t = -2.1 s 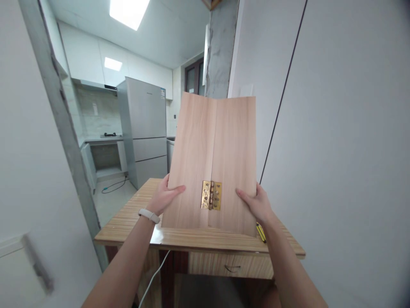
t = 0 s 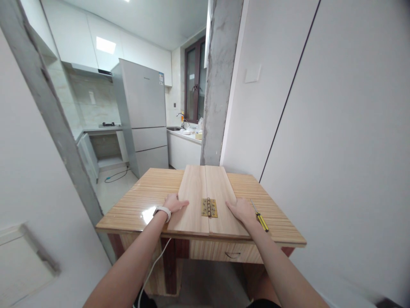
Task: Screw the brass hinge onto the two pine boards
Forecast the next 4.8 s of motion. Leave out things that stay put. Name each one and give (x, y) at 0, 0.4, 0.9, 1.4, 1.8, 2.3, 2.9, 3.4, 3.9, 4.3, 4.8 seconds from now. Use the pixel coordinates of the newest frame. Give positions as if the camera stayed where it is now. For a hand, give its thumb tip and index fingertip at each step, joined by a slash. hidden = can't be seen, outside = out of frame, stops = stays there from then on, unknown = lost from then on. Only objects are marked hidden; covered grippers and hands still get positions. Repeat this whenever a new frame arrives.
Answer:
pine boards joined by a brass hinge: (208, 192) (207, 193) (207, 192) (226, 198) (249, 205) (255, 206) (254, 206) (247, 204) (215, 195) (205, 193) (204, 193)
yellow and black screwdriver: (260, 219) (255, 211) (233, 206) (260, 213) (292, 221) (305, 221) (301, 223) (288, 218) (244, 207) (230, 205) (227, 195)
left hand: (189, 204)/(184, 200) (185, 204)/(181, 194) (186, 205)/(184, 195) (209, 214)/(206, 203) (231, 224)/(227, 211) (235, 226)/(229, 210) (240, 232)/(234, 221) (230, 221)/(226, 213) (194, 206)/(191, 201) (183, 206)/(182, 200) (192, 201)/(194, 197)
right hand: (228, 201)/(236, 205) (256, 211)/(262, 214) (228, 205)/(237, 209) (253, 212)/(263, 218) (280, 221)/(293, 229) (298, 221)/(303, 228) (288, 221)/(296, 228) (279, 220)/(286, 224) (239, 210)/(246, 213) (227, 206)/(233, 208) (230, 199)/(227, 197)

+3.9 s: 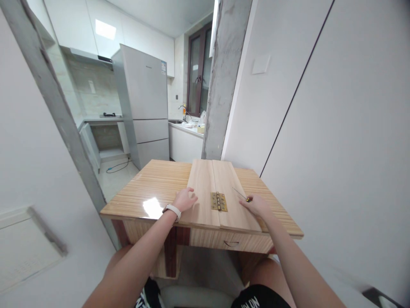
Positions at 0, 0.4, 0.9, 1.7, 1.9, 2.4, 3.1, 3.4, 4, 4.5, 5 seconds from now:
pine boards joined by a brass hinge: (217, 187) (207, 185) stops
yellow and black screwdriver: (247, 198) (234, 195) (231, 186) (208, 178) stops
left hand: (196, 196)/(194, 191) (186, 196)/(185, 191) (195, 192)/(197, 188) (196, 193)/(198, 191) (196, 194)/(198, 191) (196, 193)/(198, 192) (198, 191)/(198, 179) (208, 174)/(214, 168) (209, 172)/(213, 168) (210, 170)/(210, 165) (206, 171)/(211, 165)
right hand: (241, 202)/(247, 205) (228, 198)/(234, 200) (232, 191)/(229, 189) (206, 177)/(209, 173) (206, 177)/(209, 173) (201, 175)/(204, 172) (202, 177)/(203, 172) (208, 175)/(207, 171) (219, 194)/(217, 189) stops

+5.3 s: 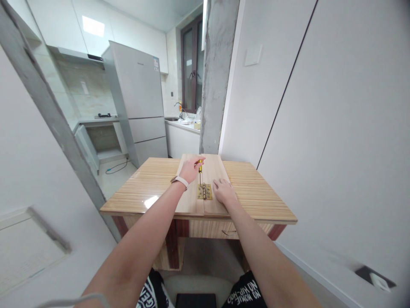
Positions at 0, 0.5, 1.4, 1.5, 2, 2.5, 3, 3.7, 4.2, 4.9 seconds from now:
right hand: (214, 185)/(214, 181) (215, 184)/(214, 181) (198, 219)/(201, 193) (197, 219)/(200, 194) (197, 213)/(200, 190) (211, 183)/(213, 180) (212, 184)/(211, 182) stops

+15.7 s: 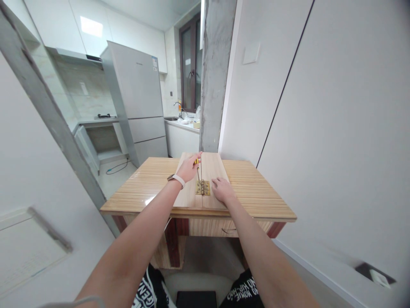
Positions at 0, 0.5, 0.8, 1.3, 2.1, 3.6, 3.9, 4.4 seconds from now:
left hand: (197, 164)/(203, 153) (197, 164)/(203, 153) (198, 165)/(202, 156) (200, 164)/(205, 153) (201, 167)/(205, 154) (195, 172)/(199, 173) (200, 179)/(201, 180) (202, 178)/(200, 180)

